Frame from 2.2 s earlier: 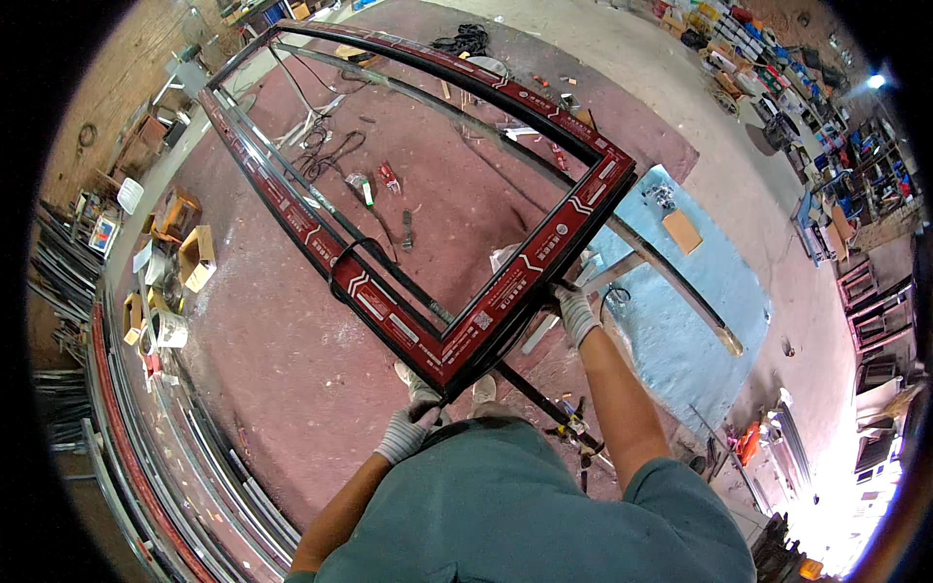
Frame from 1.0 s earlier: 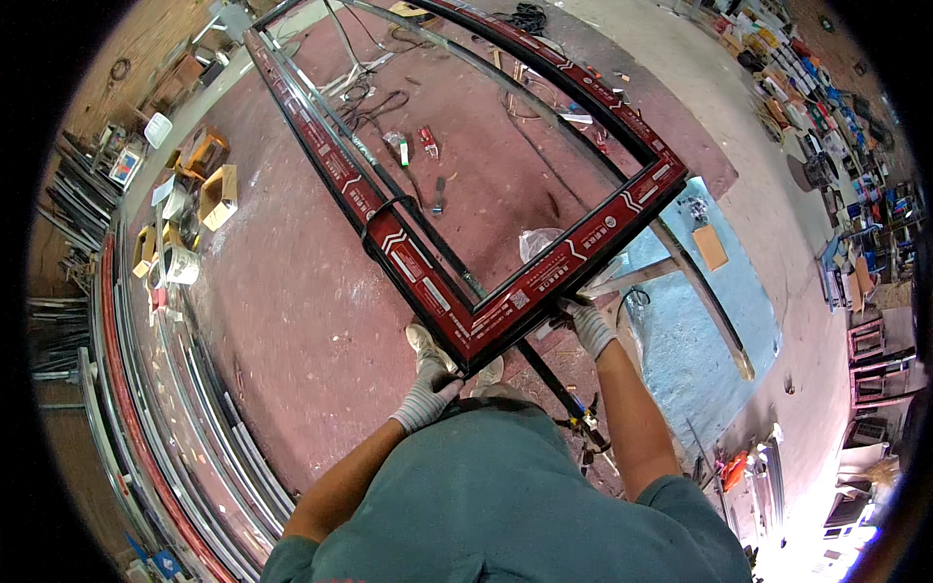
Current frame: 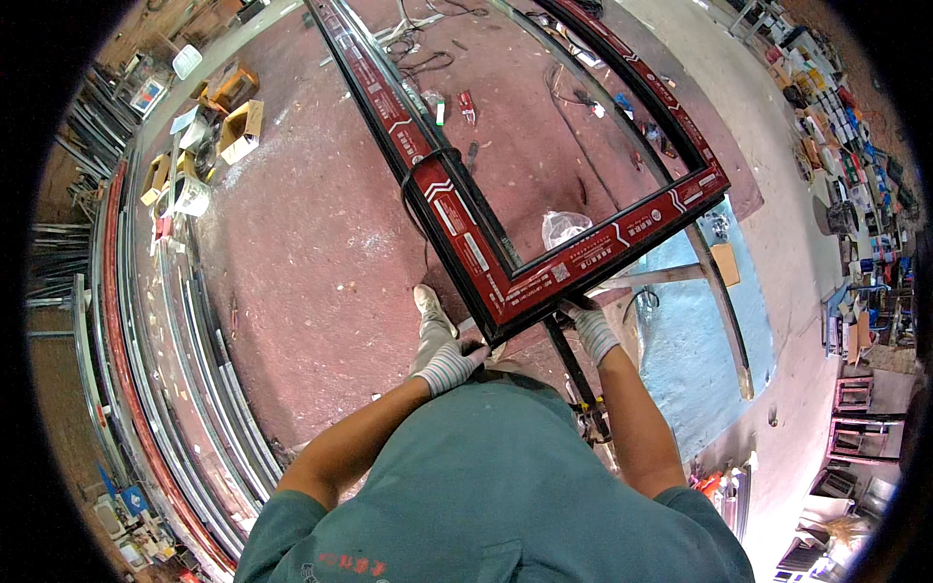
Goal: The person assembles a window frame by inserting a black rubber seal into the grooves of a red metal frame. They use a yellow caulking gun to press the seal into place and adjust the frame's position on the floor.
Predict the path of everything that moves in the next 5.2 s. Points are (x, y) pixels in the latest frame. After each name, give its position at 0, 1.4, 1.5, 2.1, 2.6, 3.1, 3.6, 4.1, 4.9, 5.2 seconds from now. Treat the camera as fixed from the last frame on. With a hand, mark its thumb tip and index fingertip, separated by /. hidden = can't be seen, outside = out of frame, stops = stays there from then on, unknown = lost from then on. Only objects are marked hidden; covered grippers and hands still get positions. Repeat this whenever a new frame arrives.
black rubber seal strip: (405, 204) (385, 202) (421, 182) (398, 188) (400, 183) (405, 192) (374, 262) (347, 285) (406, 293) (391, 309)
yellow and black handled cutters: (589, 411) (589, 411) (589, 411) (589, 411) (589, 411) (589, 414) (480, 395) (478, 385) (443, 289) (459, 295)
left hand: (487, 350)/(482, 349) (489, 342)/(486, 345) (498, 340)/(495, 343) (487, 344)/(486, 344) (469, 346)/(467, 339) (457, 367)/(457, 358) (453, 401)/(472, 369) (435, 370)/(450, 336) (481, 337)/(504, 336) (483, 343)/(488, 336)
right hand: (561, 299)/(559, 295) (550, 304)/(547, 287) (596, 283)/(582, 274) (662, 260)/(660, 262) (600, 408)/(595, 390) (594, 412)/(591, 400) (485, 411)/(492, 392) (481, 414)/(477, 396) (462, 283)/(438, 269) (472, 266)/(454, 271)

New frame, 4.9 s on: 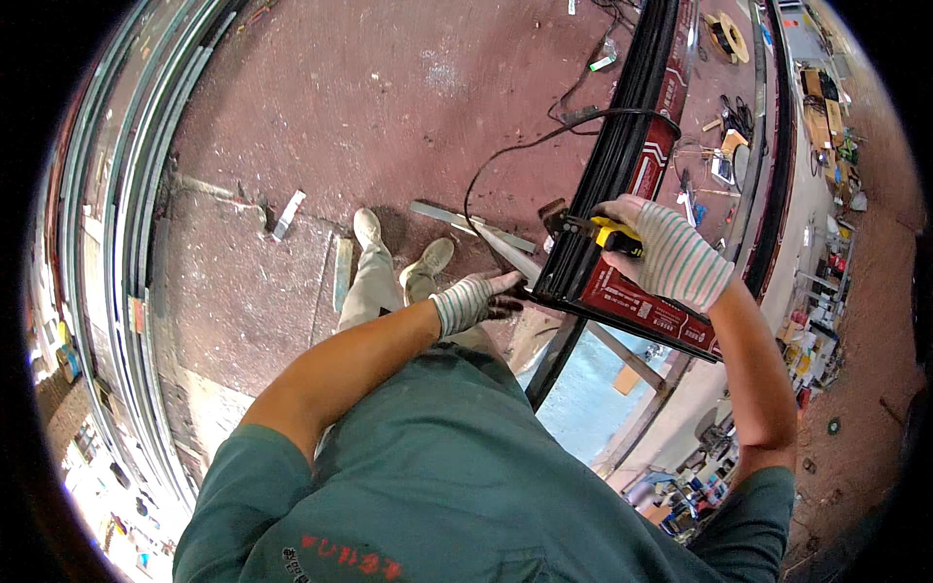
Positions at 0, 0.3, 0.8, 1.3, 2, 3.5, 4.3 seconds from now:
black rubber seal strip: (488, 160) (465, 158) (465, 178) (456, 188) (428, 183) (477, 173) (640, 119)
yellow and black handled cutters: (595, 230) (571, 236) (557, 259) (557, 257) (555, 264) (609, 332) (493, 398)
left hand: (514, 272)/(523, 287) (516, 281)/(519, 276) (519, 300)/(518, 287) (525, 301)/(524, 285) (532, 299)/(529, 285) (509, 305)/(503, 277) (492, 306)/(493, 303)
right hand: (616, 248)/(608, 211) (614, 234)/(589, 214) (575, 239)/(566, 235) (571, 235)/(566, 231) (582, 240)/(561, 239) (612, 378)/(594, 332) (483, 398)/(489, 380)

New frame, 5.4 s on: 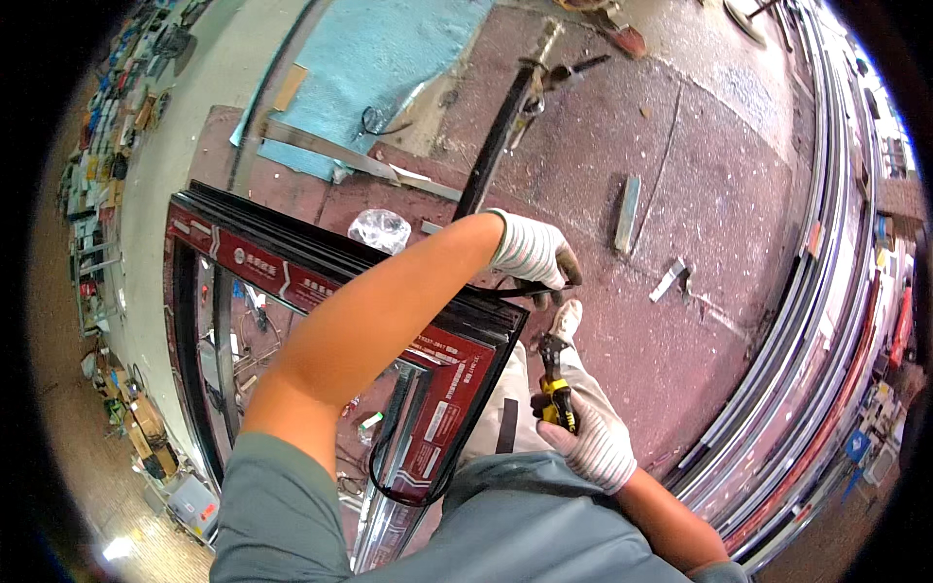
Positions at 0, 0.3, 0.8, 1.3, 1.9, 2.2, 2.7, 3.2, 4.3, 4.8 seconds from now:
black rubber seal strip: (376, 474) (376, 463) (385, 447) (390, 436) (395, 422) (399, 415) (402, 406) (404, 401) (371, 480) (379, 478)
yellow and black handled cutters: (555, 386) (537, 387) (529, 379) (529, 386) (530, 381) (528, 382) (530, 383) (530, 385) (680, 398) (556, 180)
left hand: (561, 294)/(573, 285) (556, 307)/(580, 301) (556, 313)/(585, 307) (556, 317)/(581, 311) (556, 318)/(578, 316) (553, 315)/(576, 311) (553, 315)/(576, 312) (555, 313)/(575, 310) (556, 344)/(569, 334) (567, 327)/(557, 319)
right hand: (537, 430)/(546, 401) (513, 424)/(521, 399) (510, 412)/(519, 377) (503, 417)/(514, 390) (500, 409)/(514, 383) (499, 408)/(513, 379) (501, 406)/(511, 382) (509, 400)/(512, 390) (665, 402)/(667, 389) (564, 199)/(561, 189)

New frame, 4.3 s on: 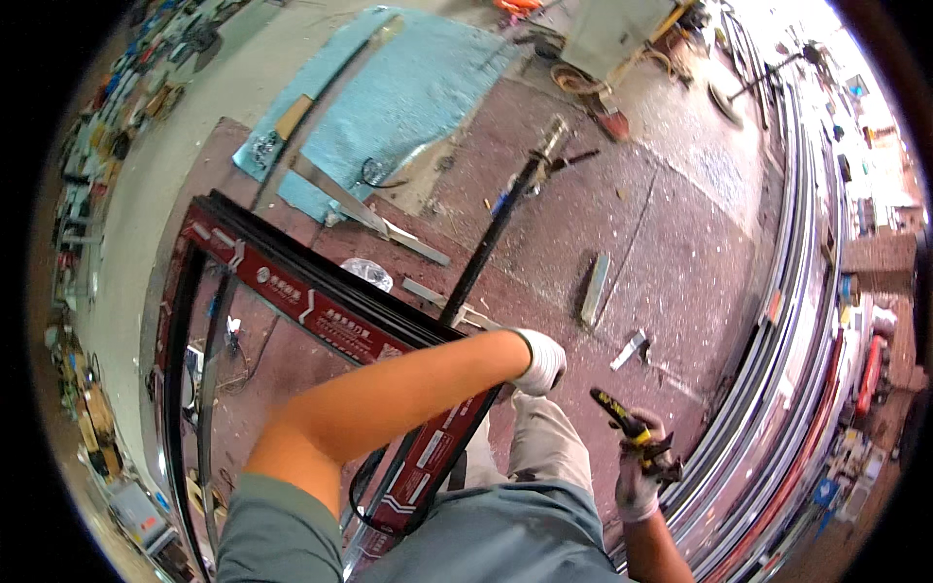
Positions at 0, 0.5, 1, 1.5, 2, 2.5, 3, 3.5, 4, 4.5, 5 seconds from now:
black rubber seal strip: (356, 503) (357, 506) (382, 520) (390, 520) (389, 519) (401, 515) (406, 517) (414, 507) (414, 508) (423, 501) (416, 503)
yellow and black handled cutters: (637, 434) (548, 259) (504, 217) (491, 232) stops
left hand: (532, 392)/(542, 386) (540, 380)/(531, 374) (538, 372)/(526, 367) (541, 369)/(531, 360) (549, 386)/(543, 371) (555, 369)/(544, 362) (539, 373)/(539, 371) (535, 373)/(536, 367) (529, 372)/(529, 365) stops
right hand: (625, 438)/(626, 428) (551, 274)/(550, 266) (497, 240)/(497, 197) (506, 319)/(499, 312) (518, 348)/(511, 349) (522, 342)/(515, 335) (487, 338)/(484, 334) (485, 327)/(487, 324) (490, 337)/(479, 334) (493, 337)/(483, 332) (475, 323)/(472, 320)

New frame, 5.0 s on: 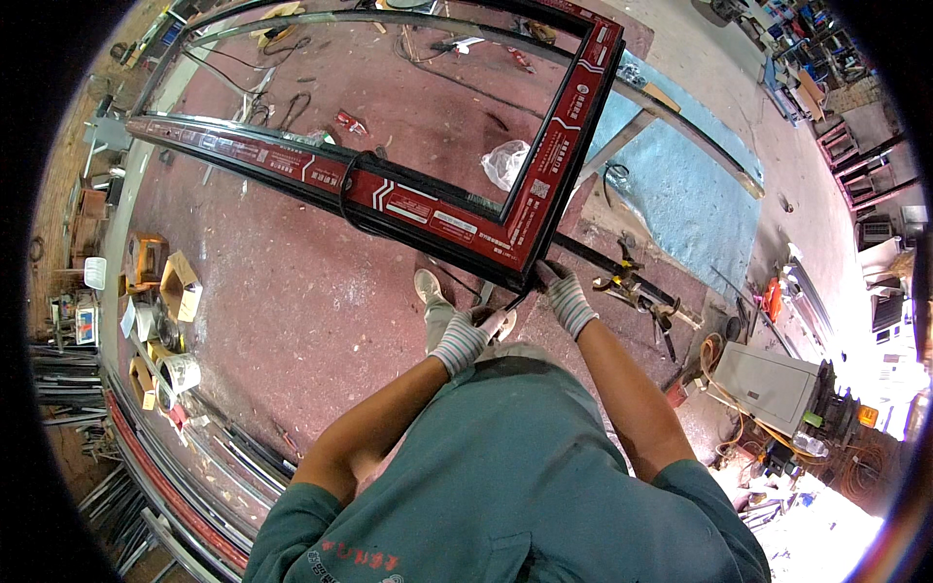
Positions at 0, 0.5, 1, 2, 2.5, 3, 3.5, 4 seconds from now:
black rubber seal strip: (351, 222) (350, 219) (353, 225) (352, 226) (342, 216) (344, 202) (341, 197) (342, 192)
left hand: (503, 313)/(502, 316) (502, 313)/(501, 317) (500, 313)/(499, 315) (499, 299)/(488, 293) (476, 294)/(468, 286) (399, 257)/(394, 248) (404, 256)/(398, 248) (407, 256)/(401, 249)
right hand: (534, 267)/(532, 265) (537, 258)/(531, 260) (540, 250)/(533, 250) (524, 296)/(518, 296) (505, 293)/(502, 293) (514, 291)/(510, 292) (511, 291)/(512, 293) (495, 286)/(503, 293)

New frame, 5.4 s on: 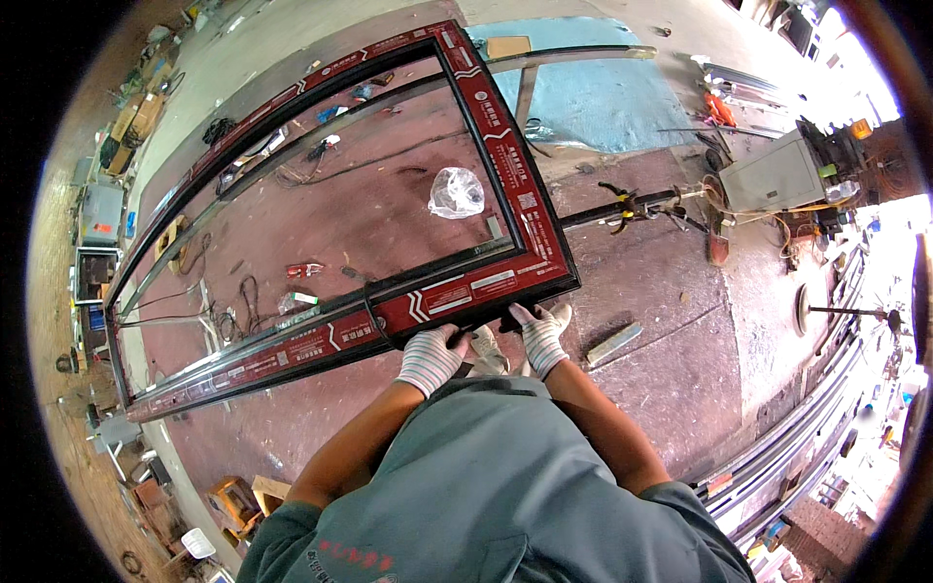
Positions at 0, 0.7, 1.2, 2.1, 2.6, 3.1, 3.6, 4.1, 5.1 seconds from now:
black rubber seal strip: (389, 341) (350, 390) (271, 420) (270, 372) (274, 372) (283, 375) (296, 381) (304, 387) (296, 382)
left hand: (467, 337)/(456, 333) (299, 427)/(289, 423) (170, 414)/(170, 413) (190, 374)/(205, 384) (193, 369)/(208, 377) (197, 368)/(211, 377) (217, 354)/(221, 355) (221, 345)/(227, 347) (208, 346)/(219, 348)
right hand: (511, 305)/(517, 302) (511, 301)/(515, 304) (523, 296)/(525, 296) (517, 302)/(512, 299) (500, 307)/(498, 302) (484, 312)/(482, 309) (472, 320)/(471, 316) (448, 324)/(450, 321) (421, 333)/(423, 332)

